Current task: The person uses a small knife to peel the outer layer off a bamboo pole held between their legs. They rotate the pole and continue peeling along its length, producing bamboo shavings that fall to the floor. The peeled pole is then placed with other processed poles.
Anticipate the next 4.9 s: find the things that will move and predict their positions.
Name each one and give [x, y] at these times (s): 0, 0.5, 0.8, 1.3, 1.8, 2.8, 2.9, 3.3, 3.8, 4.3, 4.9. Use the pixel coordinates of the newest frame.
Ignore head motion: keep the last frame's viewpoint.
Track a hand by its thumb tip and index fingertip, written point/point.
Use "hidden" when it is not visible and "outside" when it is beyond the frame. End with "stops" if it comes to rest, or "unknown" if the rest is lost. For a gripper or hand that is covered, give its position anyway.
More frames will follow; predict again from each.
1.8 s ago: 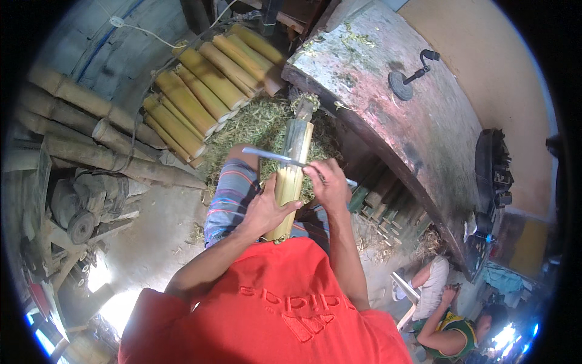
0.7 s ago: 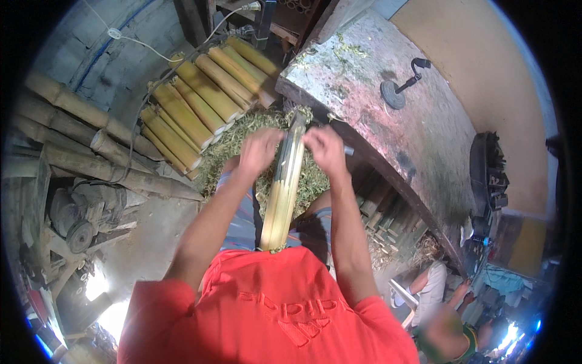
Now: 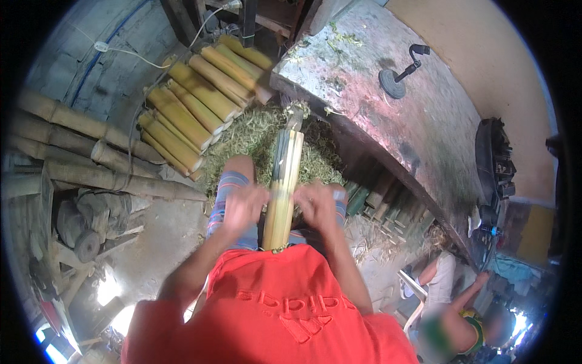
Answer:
long thin metal knife: [289, 195] [286, 208] [297, 130] [298, 143] [303, 147] [310, 145] [306, 148] [291, 167] [294, 147] [300, 122] [290, 182]
left hand: [266, 195]/[266, 195] [265, 204]/[266, 203] [272, 137]/[273, 136] [275, 147]/[275, 146] [271, 148]/[270, 136] [282, 184]/[268, 160] [287, 200]/[273, 180] [274, 182]/[274, 168] [271, 154]/[271, 152] [280, 120]/[277, 108] [277, 206]/[268, 188]
right hand: [295, 199]/[297, 195] [295, 207]/[296, 204] [305, 144]/[305, 145] [305, 151]/[307, 150] [308, 151]/[312, 148] [321, 156]/[323, 153] [320, 166]/[321, 163] [301, 176]/[303, 172] [303, 156]/[304, 154] [313, 127]/[314, 122] [297, 186]/[300, 179]

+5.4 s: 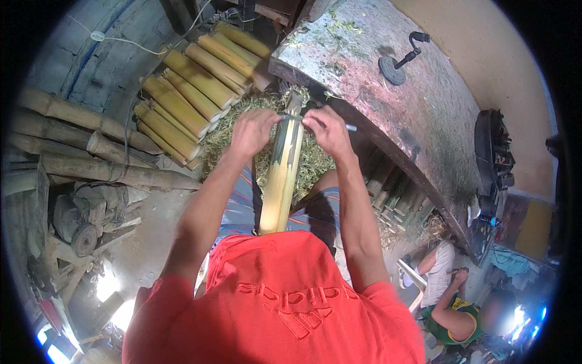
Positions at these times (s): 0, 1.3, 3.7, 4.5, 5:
long thin metal knife: [296, 118] [290, 154] [301, 134] [289, 176] [287, 184]
left hand: [271, 122]/[274, 120] [267, 153]/[267, 151] [279, 152]/[261, 128] [265, 171]/[265, 169] [266, 175]/[267, 174]
right hand: [309, 123]/[308, 122] [295, 156]/[296, 152] [308, 136]/[312, 134] [293, 175]/[299, 169] [294, 176]/[299, 171]

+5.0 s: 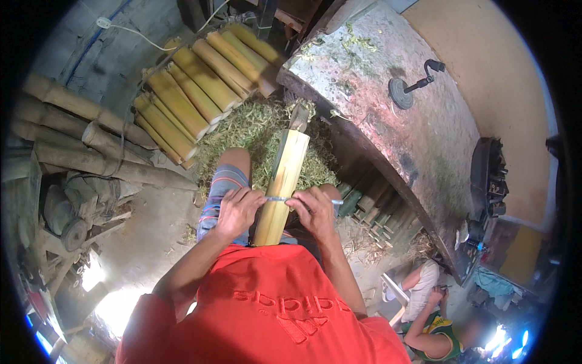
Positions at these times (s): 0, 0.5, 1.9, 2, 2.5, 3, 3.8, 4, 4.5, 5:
long thin metal knife: [284, 199] [285, 195] [287, 179] [286, 186] [301, 122] [301, 127] [283, 197] [287, 181] [281, 200] [279, 200]
left hand: [264, 188]/[264, 187] [263, 187]/[264, 184] [271, 207]/[260, 188] [262, 200]/[258, 188] [275, 130]/[275, 128] [273, 134]/[272, 121] [257, 197]/[258, 191] [261, 179]/[260, 176] [261, 196]/[260, 190] [261, 190]/[261, 184]
right hand: [291, 193]/[297, 187] [291, 190]/[297, 186] [291, 185]/[297, 180] [288, 193]/[294, 188] [309, 133]/[311, 133] [308, 135]/[313, 132] [285, 201]/[292, 194] [289, 185]/[295, 175] [289, 199]/[292, 192] [290, 193]/[294, 186]

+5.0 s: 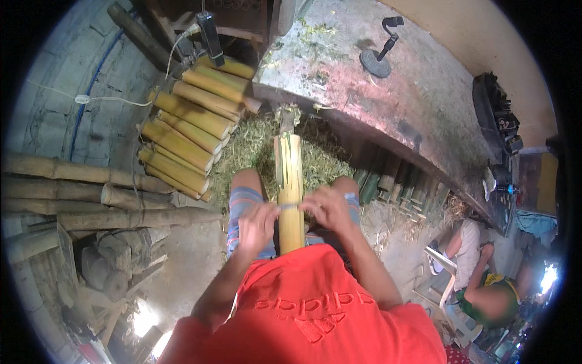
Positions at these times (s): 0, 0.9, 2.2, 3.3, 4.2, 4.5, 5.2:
long thin metal knife: [293, 206] [294, 182] [303, 164] [292, 155] [297, 183] [295, 190] [296, 210]
left hand: [274, 201]/[272, 195] [273, 177]/[271, 173] [277, 193]/[260, 174] [272, 165]/[272, 164] [300, 217]/[275, 197] [275, 208]/[271, 199] [274, 203]/[275, 199]
right hand: [301, 195]/[304, 188] [298, 173]/[302, 167] [311, 164]/[316, 159] [303, 163]/[304, 161] [308, 185]/[309, 179] [304, 199]/[305, 192] [302, 197]/[303, 192]

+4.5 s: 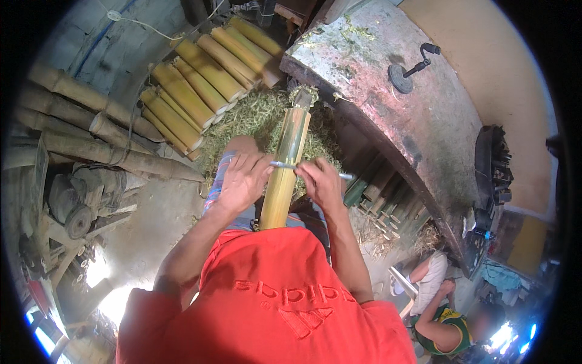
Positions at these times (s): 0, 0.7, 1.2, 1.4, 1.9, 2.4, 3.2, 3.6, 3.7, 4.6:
long thin metal knife: [293, 167] [288, 186] [305, 139] [295, 160] [293, 157] [292, 161] [284, 185] stops
left hand: [268, 178]/[267, 169] [268, 174]/[269, 171] [283, 183]/[266, 153] [284, 190]/[268, 168] [269, 150]/[270, 145] [270, 156]/[270, 151] [262, 168]/[264, 165] stops
right hand: [297, 178]/[300, 173] [298, 176]/[300, 171] [314, 149]/[318, 145] [301, 164]/[305, 158] [301, 153]/[303, 150] [301, 160]/[302, 156] [296, 175]/[299, 174] stops

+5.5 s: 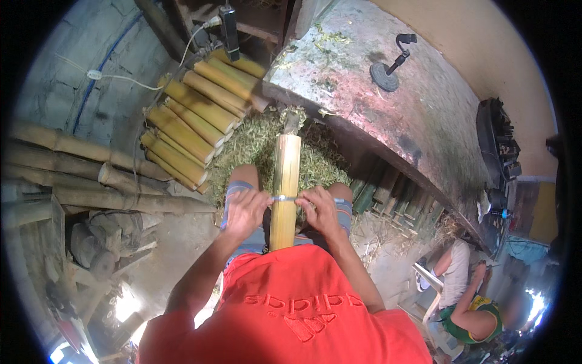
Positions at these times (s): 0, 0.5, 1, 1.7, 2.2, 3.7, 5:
long thin metal knife: [289, 198] [292, 159] [311, 154] [291, 222] [293, 183] [299, 151] [294, 190]
left hand: [267, 185]/[267, 183] [270, 164]/[270, 161] [291, 213]/[279, 195] [269, 218]/[269, 216] [270, 184]/[270, 181] [277, 178]/[266, 152] [277, 185]/[275, 185]
right hand: [297, 188]/[298, 184] [302, 166]/[304, 163] [325, 171]/[325, 167] [301, 217]/[301, 212] [303, 183]/[305, 177] [309, 158]/[311, 154] [306, 180]/[305, 176]

